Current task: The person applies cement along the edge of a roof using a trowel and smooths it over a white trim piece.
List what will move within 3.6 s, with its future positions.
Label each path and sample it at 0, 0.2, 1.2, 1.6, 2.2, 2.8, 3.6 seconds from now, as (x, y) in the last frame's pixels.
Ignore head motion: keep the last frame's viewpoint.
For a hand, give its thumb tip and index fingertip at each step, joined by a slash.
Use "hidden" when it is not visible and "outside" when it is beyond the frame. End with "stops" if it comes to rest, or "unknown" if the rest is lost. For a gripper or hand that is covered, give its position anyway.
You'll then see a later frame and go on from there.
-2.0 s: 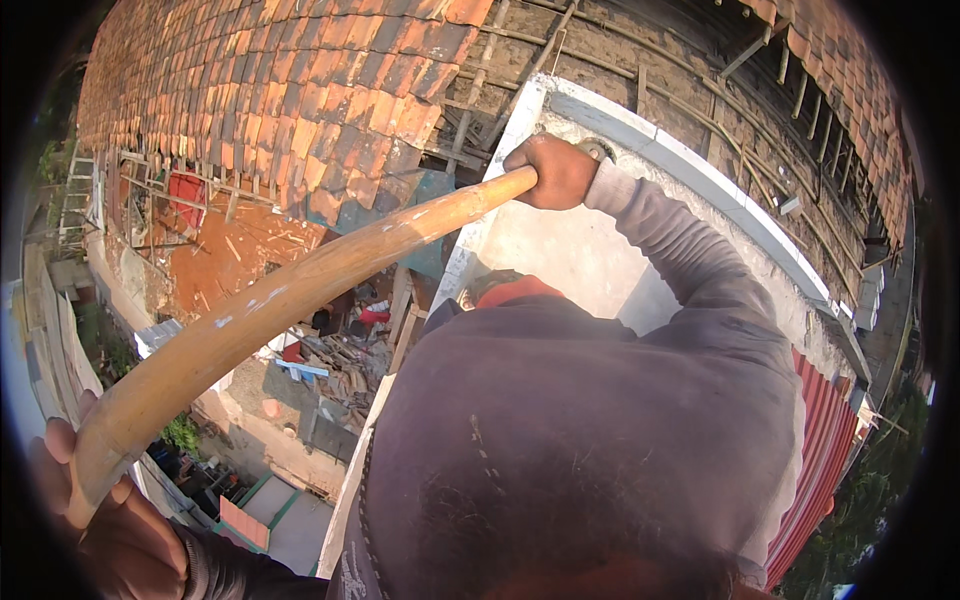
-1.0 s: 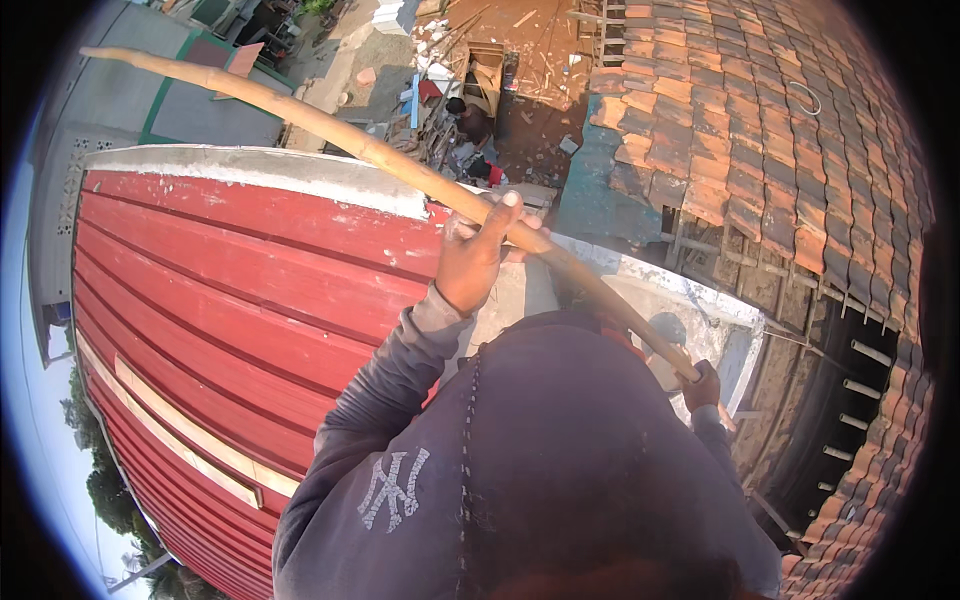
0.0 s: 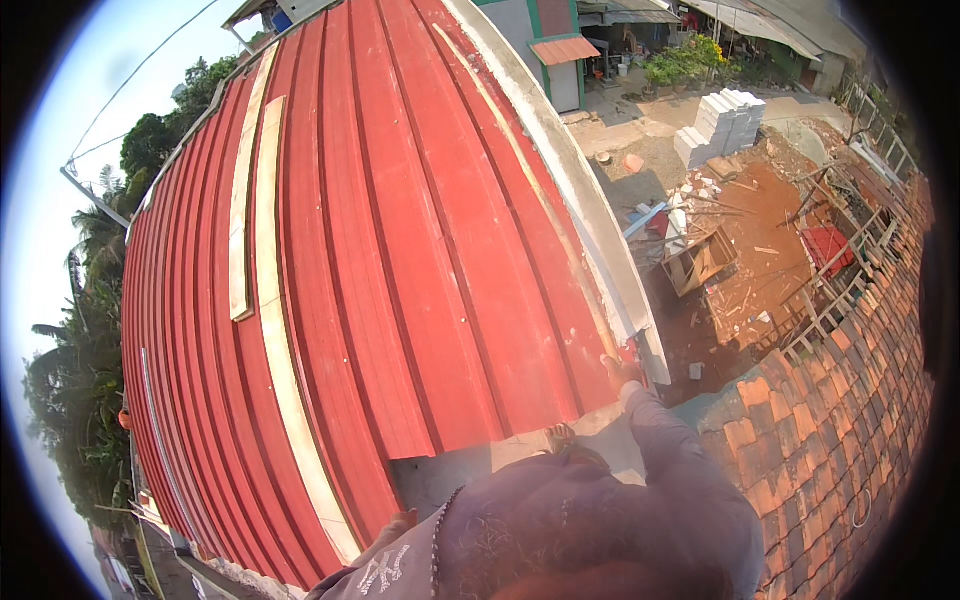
long bamboo pole: (543, 192) (544, 191) (578, 258) (570, 246) hidden hidden hidden
left hand: (429, 515)/(423, 505) (435, 524)/(427, 518) (465, 558)/(457, 546) (487, 573)/(493, 572) outside (601, 597)/(607, 583) (615, 594)/(612, 581)
right hand: (608, 358)/(620, 371) (602, 340)/(614, 354) (605, 341)/(614, 335) (599, 413)/(607, 406) (477, 455)/(471, 445) (460, 548)/(460, 537) (457, 516)/(458, 496)

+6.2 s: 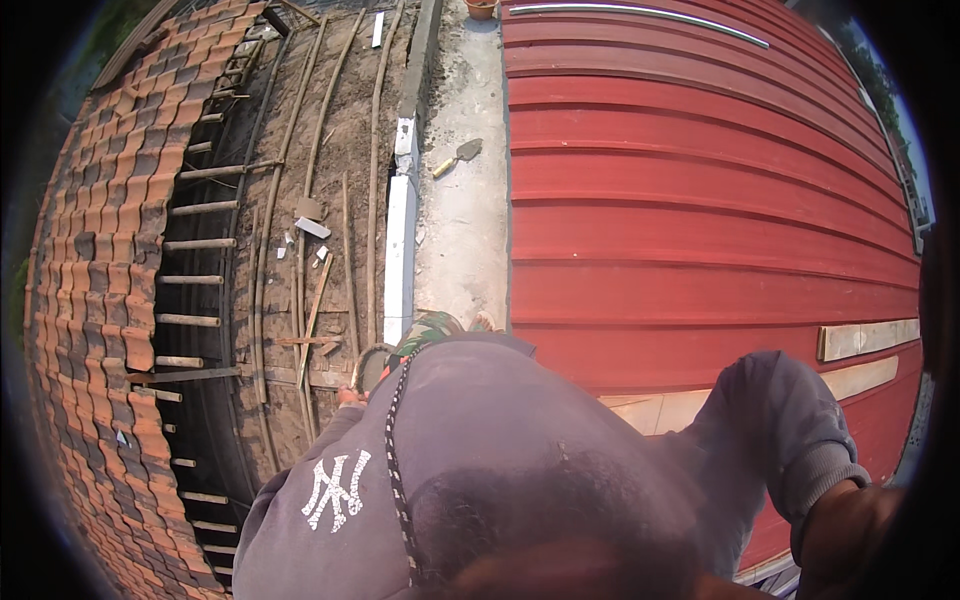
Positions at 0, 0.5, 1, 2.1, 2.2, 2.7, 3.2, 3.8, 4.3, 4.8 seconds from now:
orange bucket of cement: (374, 369) (385, 313) (378, 244) (470, 95) (472, 93) (479, 100) stops
trowel with pale handle: (458, 157) (458, 157) (458, 157) (458, 157) (458, 157) (458, 157) (459, 172) (491, 105) (483, 109) (478, 109)
left hand: (341, 377)/(351, 382) (356, 325)/(364, 328) (348, 238)/(358, 251) (460, 82)/(463, 91) (465, 80)/(467, 90) (445, 73)/(445, 74) (377, 147)/(382, 160) (383, 141)/(386, 153) stops

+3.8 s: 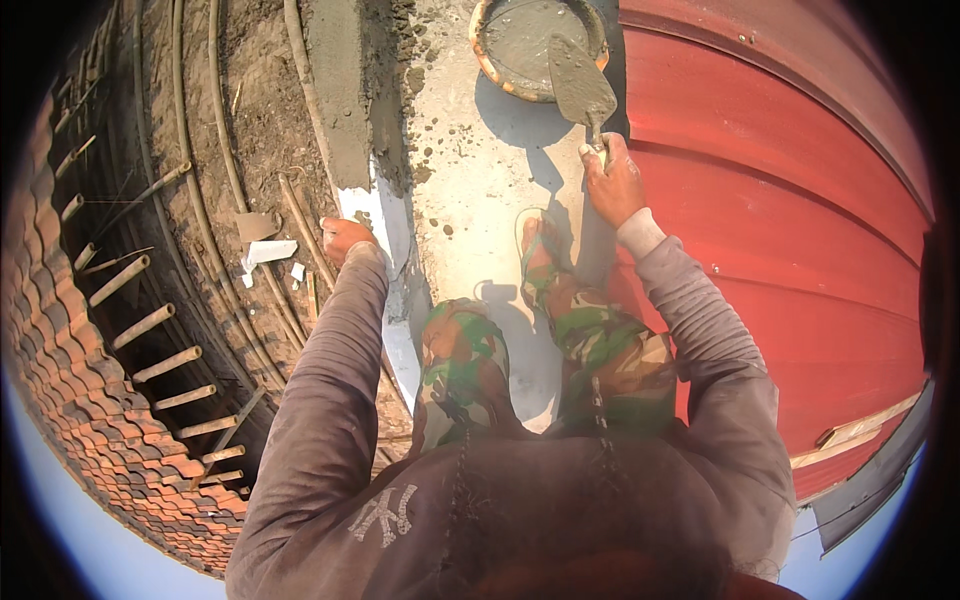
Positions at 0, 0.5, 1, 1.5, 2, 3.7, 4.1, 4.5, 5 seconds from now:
trowel with pale handle: (588, 108) (548, 75) (542, 99) (472, 168) (454, 202) (532, 84) (531, 143) (403, 211) (560, 53)
left hand: (325, 219)/(342, 224) (323, 207)/(346, 218) (324, 197)/(345, 198) (324, 194)/(346, 193) (325, 197)/(349, 194) (417, 414)/(399, 411) (431, 474)/(420, 459) (439, 466)/(427, 463) (443, 461)/(434, 456)
right hand: (583, 149)/(598, 146) (535, 75)/(541, 85) (534, 98)/(529, 105) (478, 172)/(465, 174) (440, 224)/(450, 217) (527, 89)/(527, 100) (528, 154)/(517, 160) (390, 232)/(403, 213) (554, 81)/(559, 73)

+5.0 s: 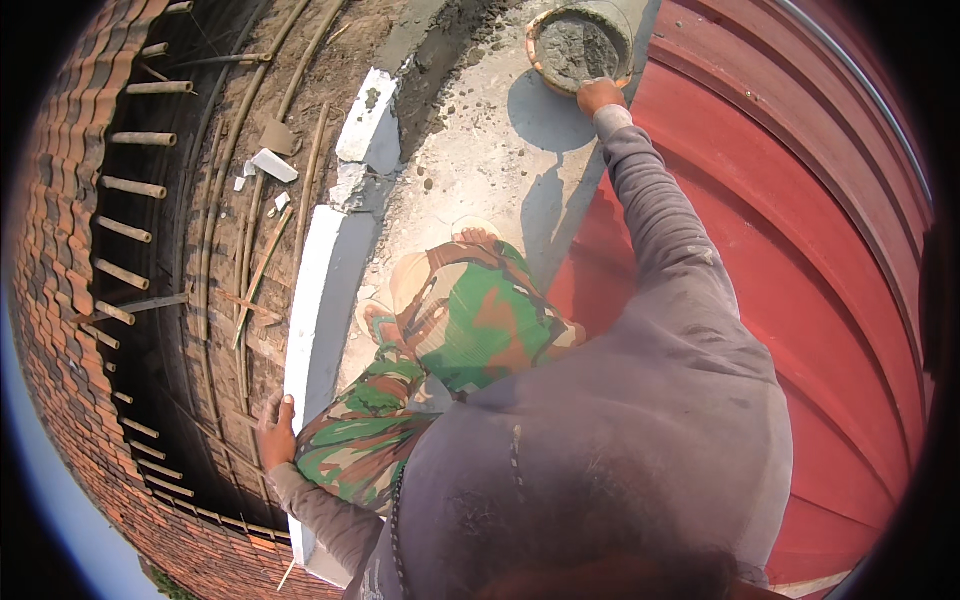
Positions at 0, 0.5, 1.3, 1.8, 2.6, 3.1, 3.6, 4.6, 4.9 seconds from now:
trowel with pale handle: (597, 72) (574, 79) (576, 13) (480, 49) (579, 82) (534, 14) outside (579, 74) (570, 72)
right hand: (582, 87)/(589, 90) (571, 72)/(567, 81) (534, 28)/(543, 34) (460, 71)/(473, 73) (570, 80)/(568, 90) (530, 15)/(519, 17) outside (576, 70)/(572, 82) (570, 69)/(560, 78)

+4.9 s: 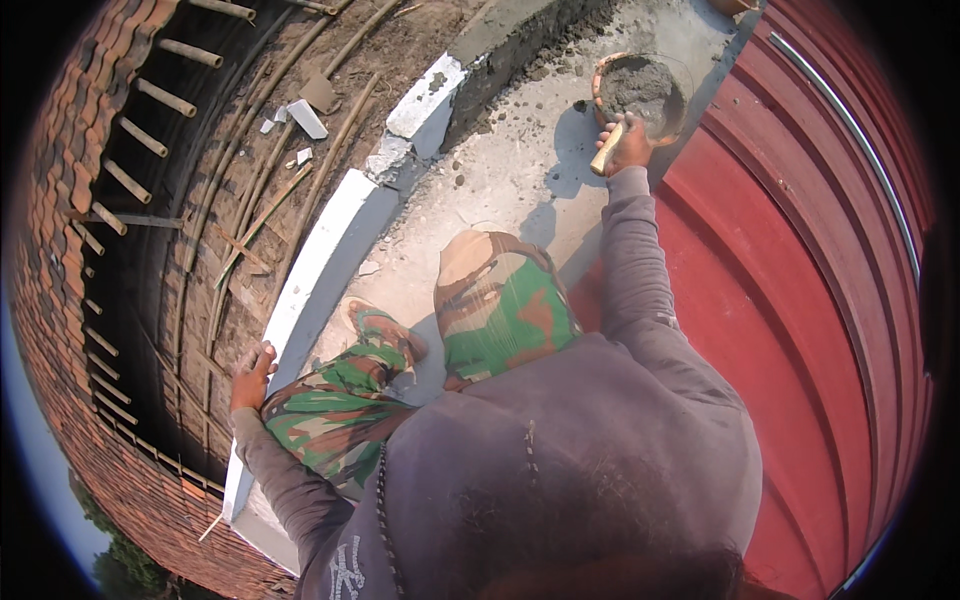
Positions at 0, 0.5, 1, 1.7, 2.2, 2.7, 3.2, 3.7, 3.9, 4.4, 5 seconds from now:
trowel with pale handle: (626, 117) (476, 83) (656, 105) (628, 124) (449, 95) (495, 127) (475, 128) (461, 141) (515, 77) (522, 88) (592, 132)
right hand: (627, 114)/(614, 119) (454, 98)/(469, 102) (646, 125)/(651, 130) (630, 116)/(619, 123) (435, 106)/(452, 104) (506, 122)/(490, 139) (483, 116)/(472, 132) (475, 119)/(459, 141) (519, 72)/(505, 88) (526, 78)/(514, 95) (576, 140)/(579, 152)

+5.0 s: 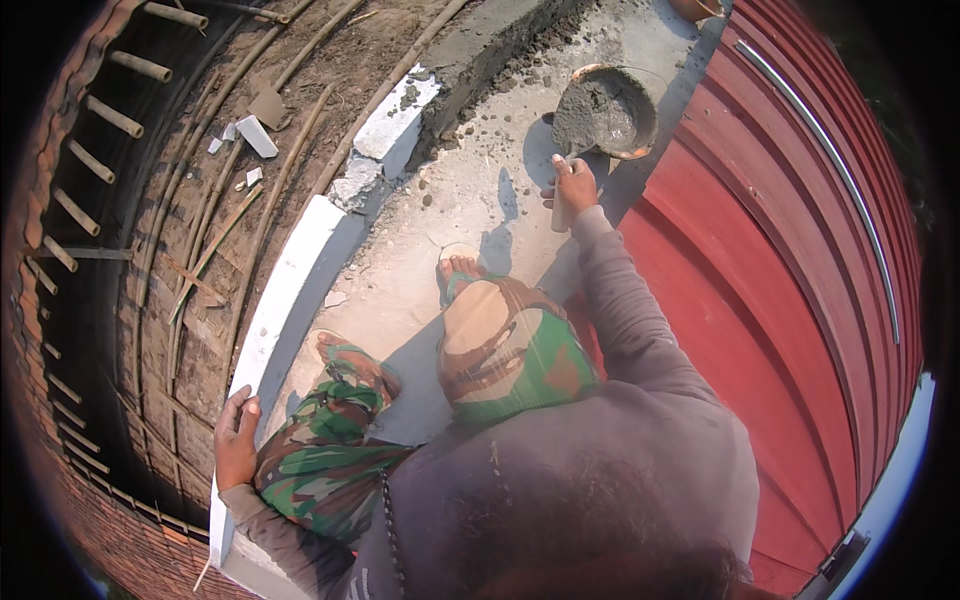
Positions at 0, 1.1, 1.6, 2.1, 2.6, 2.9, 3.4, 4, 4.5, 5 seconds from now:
orange bucket of cement: (615, 112) (615, 112) (615, 112) (626, 137) (530, 184) (492, 217) stops
trowel with pale handle: (571, 147) (583, 162) (520, 159) (613, 162) (526, 233) (495, 289) (504, 260) (471, 278) (375, 217) (495, 261)
left hand: (252, 405)/(248, 393) (259, 396)/(255, 382) (305, 192)/(304, 198) (309, 207)/(308, 226) (309, 203)/(307, 221) stops
right hand: (555, 156)/(557, 168) (570, 162)/(566, 167) (500, 168)/(503, 177) (608, 154)/(612, 155) (533, 219)/(540, 220) (464, 293)/(470, 295) (492, 269)/(504, 278) (465, 285)/(448, 289) (342, 226)/(359, 232) (488, 270)/(494, 286)

